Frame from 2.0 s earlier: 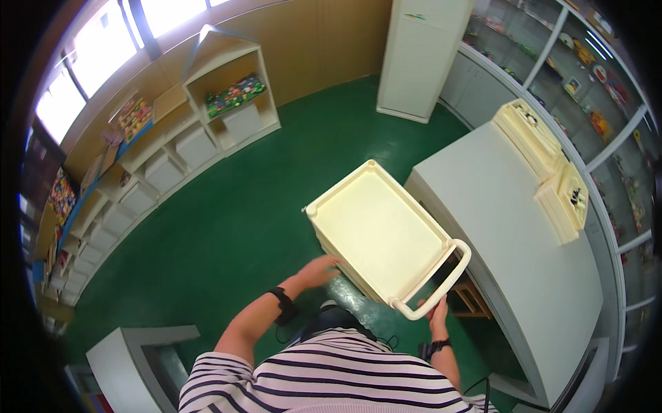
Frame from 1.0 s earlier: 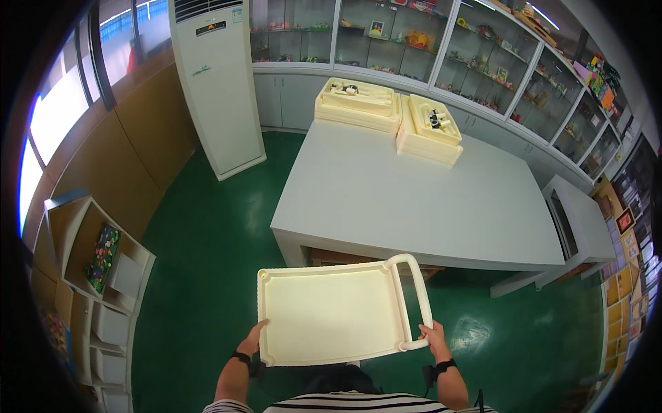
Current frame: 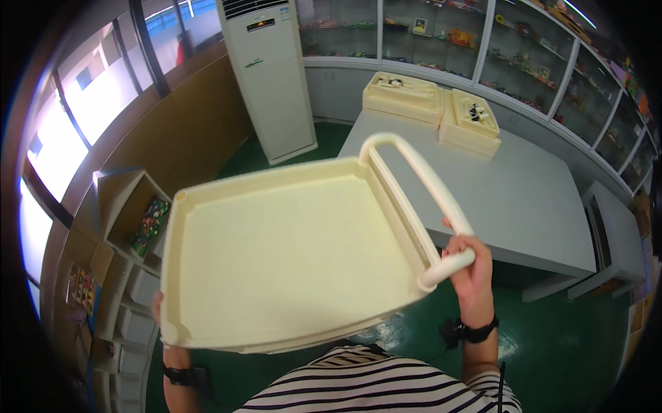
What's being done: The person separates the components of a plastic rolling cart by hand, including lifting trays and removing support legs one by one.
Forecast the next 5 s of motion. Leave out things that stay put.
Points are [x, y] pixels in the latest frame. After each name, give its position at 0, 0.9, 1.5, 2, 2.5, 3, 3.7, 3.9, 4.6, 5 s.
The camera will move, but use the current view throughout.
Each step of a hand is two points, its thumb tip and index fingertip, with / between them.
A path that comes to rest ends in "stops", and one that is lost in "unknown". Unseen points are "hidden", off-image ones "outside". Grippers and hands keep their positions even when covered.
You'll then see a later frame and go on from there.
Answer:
cream plastic rolling cart: [295, 258] [396, 180] [473, 125] [462, 145] [459, 157] [479, 171] [483, 219] [428, 264] [503, 184] [500, 182]
ribbed cream drawer bin: hidden outside hidden [526, 45] [505, 65] [575, 46] hidden [475, 20] [599, 118] [582, 127]
cream cart handle: [422, 201] hidden hidden [616, 61] hidden [617, 56] [606, 51] [614, 60] hidden hidden
cream cart top tray: [290, 256] hidden outside [494, 9] [498, 20] [498, 14] [487, 15] [485, 9] outside outside

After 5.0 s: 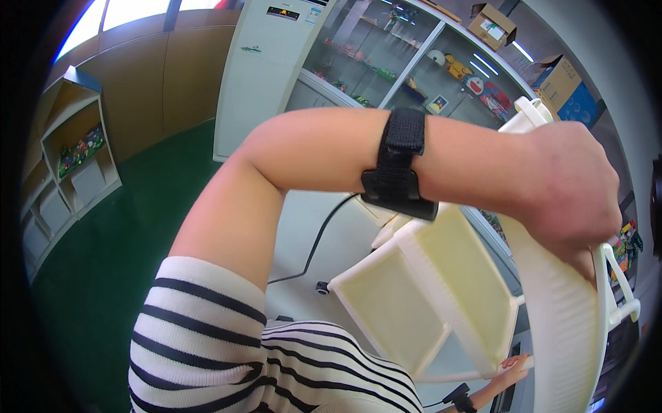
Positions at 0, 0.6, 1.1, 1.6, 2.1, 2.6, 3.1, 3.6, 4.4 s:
cream plastic rolling cart: [455, 279] [464, 288] [455, 291] [449, 295] [453, 291] [454, 292] [477, 291] [491, 302] [490, 300]
ribbed cream drawer bin: [564, 310] [407, 345] [310, 269] [273, 266] [254, 230] [293, 239] [300, 246] stops
cream cart handle: [621, 284] [612, 285] [610, 281] [608, 277] [608, 280] [609, 285] [610, 290] [615, 292] [618, 287]
cream cart top tray: [528, 119] [569, 221] [567, 207] [575, 228] [583, 228] [579, 221] [563, 231] [571, 240] [571, 234]
left hand: [573, 272]/[564, 225] [400, 313]/[394, 264] [287, 236]/[271, 224] [249, 241]/[234, 234] [244, 251]/[237, 242] [303, 286]/[297, 277] [484, 146]/[484, 165] [512, 140]/[506, 166] [509, 144]/[505, 170]
right hand: [528, 353]/[518, 359] [520, 355]/[516, 356] [521, 363]/[517, 364] [520, 364]/[514, 368] [521, 365]/[515, 370] [522, 367]/[517, 371] [586, 375]/[585, 357] [618, 331]/[616, 317] [633, 313]/[624, 306]

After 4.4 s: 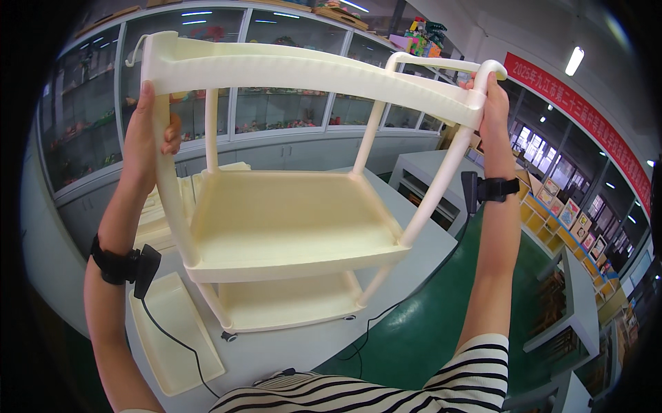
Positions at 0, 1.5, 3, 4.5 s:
cream plastic rolling cart: [295, 222] [291, 197] [283, 206] [328, 212]
cream cart handle: [445, 65] [495, 61] [491, 38] outside
cream cart top tray: [316, 70] [344, 70] [366, 60] [380, 69]
left hand: [147, 81]/[179, 101] [218, 62]/[221, 76] [248, 174]/[244, 186] outside/[368, 4]
right hand: [493, 72]/[472, 74] [508, 81]/[489, 58] [549, 89]/[560, 84] [352, 41]/[371, 27]

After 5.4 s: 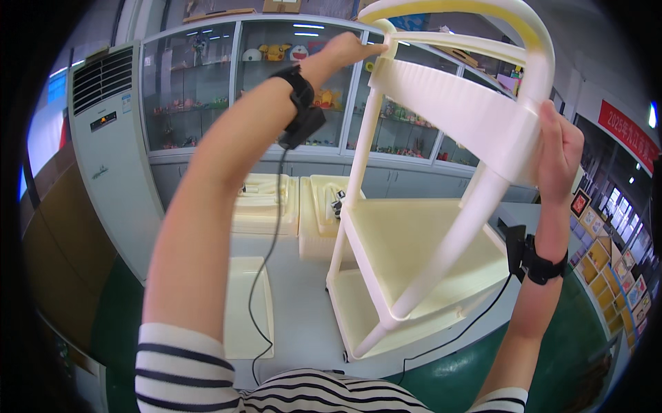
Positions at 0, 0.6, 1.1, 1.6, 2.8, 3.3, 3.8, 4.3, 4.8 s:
cream plastic rolling cart: [419, 253] [407, 249] [390, 252] [386, 244] [369, 241] [352, 254] [334, 257] [360, 275] [354, 260]
ribbed cream drawer bin: [246, 308] [246, 308] [246, 308] [246, 308] [235, 303] [221, 290] [209, 301] stops
cream cart handle: [465, 23] [470, 19] [355, 82] [194, 237] [214, 288] stops
cream cart top tray: [471, 124] [460, 118] [450, 106] [424, 88] [391, 76] [391, 70] [351, 97] [373, 104] [388, 101]
left hand: [385, 53]/[369, 46] [400, 32]/[396, 36] outside [211, 297]/[215, 313] [255, 368]/[256, 349] [226, 339]/[229, 333] [166, 250]/[201, 238] [117, 148]/[180, 141] [140, 128]/[186, 133]
right hand: [544, 102]/[531, 129] [552, 100]/[522, 120] [545, 99]/[522, 77] [510, 235]/[541, 180] [353, 319]/[362, 298] [285, 317]/[293, 296] [561, 283]/[570, 262] [561, 201]/[544, 187] [561, 188]/[537, 186]

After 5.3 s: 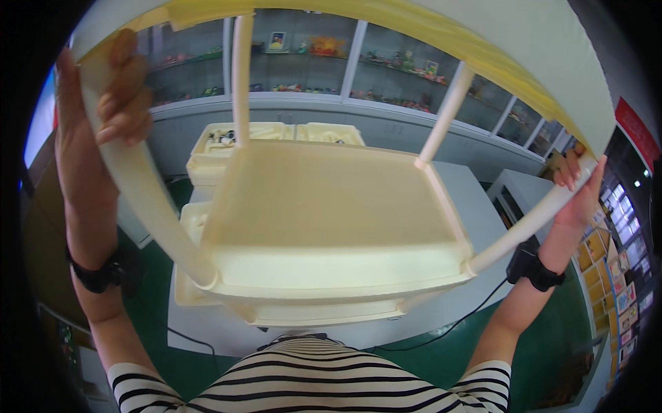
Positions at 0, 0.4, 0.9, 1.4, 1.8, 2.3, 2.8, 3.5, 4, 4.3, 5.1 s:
cream plastic rolling cart: [336, 212] [315, 212] [317, 220] [308, 224] [382, 227] [358, 228] [381, 262] [379, 267] [417, 249] [416, 246] [418, 268]
cream cart top tray: [434, 26] [431, 29] [520, 60] [492, 32] [521, 37] [469, 10] [582, 70] [569, 70] [573, 99] [585, 103] [582, 120]
left hand: [76, 62]/[134, 48] [73, 72]/[140, 36] [87, 48]/[137, 34] unknown
right hand: [602, 160]/[578, 149] [596, 151]/[572, 128] [597, 142]/[574, 120] [589, 132]/[575, 133] [587, 147]/[573, 146] outside/[369, 317] [637, 299]/[621, 253] [638, 252]/[648, 251] [636, 267]/[643, 253] [631, 276]/[643, 258] [628, 252]/[620, 236]

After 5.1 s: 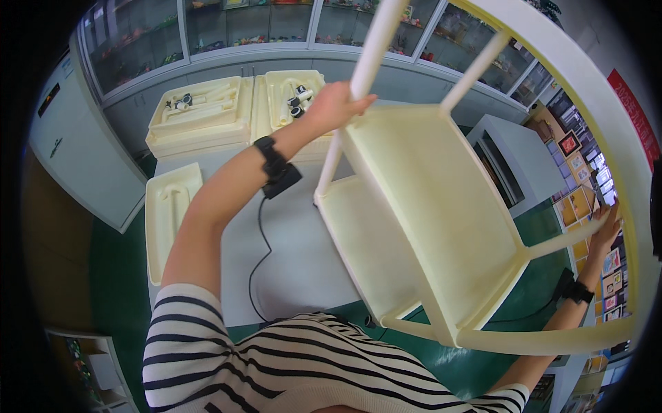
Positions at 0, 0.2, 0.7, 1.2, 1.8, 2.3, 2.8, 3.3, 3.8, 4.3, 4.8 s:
cream plastic rolling cart: [429, 212] [411, 209] [323, 187] [304, 175] [297, 164] [300, 166] [302, 171] [306, 162] stops
cream cart top tray: [590, 93] [585, 74] outside outside outside outside outside outside outside outside outside
left hand: [375, 100]/[359, 106] [321, 104]/[309, 114] [179, 155]/[175, 164] [164, 199]/[160, 195] unknown
right hand: [617, 213]/[609, 197] [620, 165]/[607, 149] [529, 60]/[522, 59] [560, 134]/[535, 111] [553, 163]/[560, 150] [579, 116]/[568, 93] [585, 113]/[573, 91] [604, 83]/[575, 73] [607, 66]/[580, 58] [609, 72]/[582, 62] [604, 70]/[595, 67]

